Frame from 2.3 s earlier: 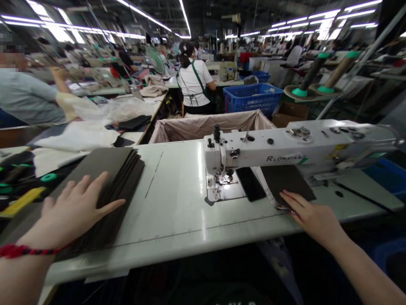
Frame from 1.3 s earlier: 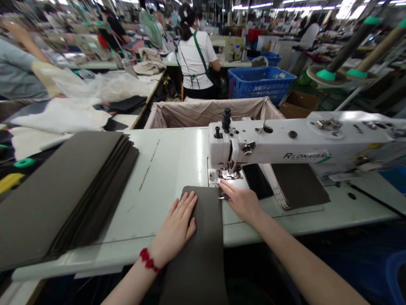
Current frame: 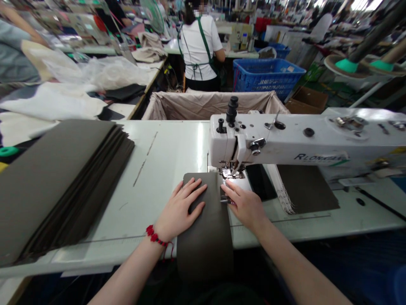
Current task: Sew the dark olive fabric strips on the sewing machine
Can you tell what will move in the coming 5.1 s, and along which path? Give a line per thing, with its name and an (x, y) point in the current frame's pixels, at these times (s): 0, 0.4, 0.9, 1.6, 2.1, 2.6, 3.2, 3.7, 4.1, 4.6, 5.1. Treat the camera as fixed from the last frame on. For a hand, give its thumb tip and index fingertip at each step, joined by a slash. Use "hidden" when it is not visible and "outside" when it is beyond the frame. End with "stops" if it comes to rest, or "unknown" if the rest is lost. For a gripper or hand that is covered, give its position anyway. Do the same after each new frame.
dark olive fabric strip: (204, 222) (205, 221) (204, 203) (203, 181) (199, 164) (198, 148) (197, 144) (197, 144) (155, 203) (180, 231) (183, 232)
right hand: (231, 201)/(222, 186) (231, 200)/(223, 186) (231, 199)/(223, 186) (232, 200)/(223, 186) (233, 200)/(223, 186) (233, 200)/(223, 186) (233, 200)/(223, 186) (232, 200)/(223, 186) (233, 202)/(224, 189) (264, 252)/(260, 259) (258, 263)/(257, 262)

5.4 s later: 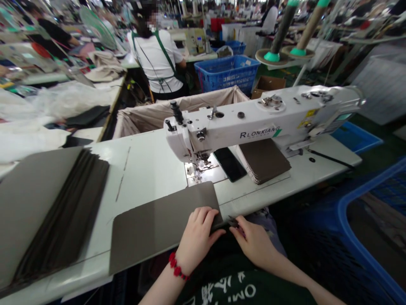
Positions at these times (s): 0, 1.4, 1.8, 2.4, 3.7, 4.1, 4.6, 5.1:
dark olive fabric strip: (165, 223) (140, 236) outside outside hidden hidden hidden hidden
small dark thread snips: (234, 223) (244, 214) (264, 184) hidden hidden hidden hidden hidden
left hand: (220, 225)/(220, 217) (119, 233)/(123, 234) outside unknown
right hand: (235, 229)/(236, 232) (241, 216)/(234, 206) (257, 182)/(257, 164) (272, 187)/(264, 176) (207, 188)/(198, 177) stops

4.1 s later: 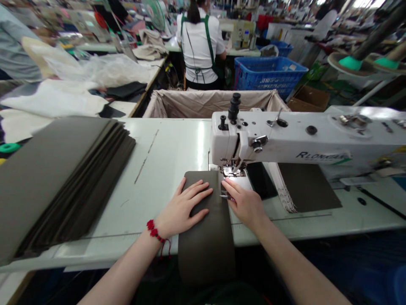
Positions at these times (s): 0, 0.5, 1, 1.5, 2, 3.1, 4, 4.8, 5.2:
dark olive fabric strip: (205, 224) hidden hidden hidden (202, 170) hidden hidden (193, 168) (168, 213)
right hand: (231, 197)/(223, 182) (230, 197)/(222, 182) (231, 198)/(223, 183) (231, 198)/(223, 184) (232, 198)/(223, 184) (233, 198)/(224, 183) (232, 197)/(224, 183) (232, 199)/(224, 186) (265, 243)/(257, 239)

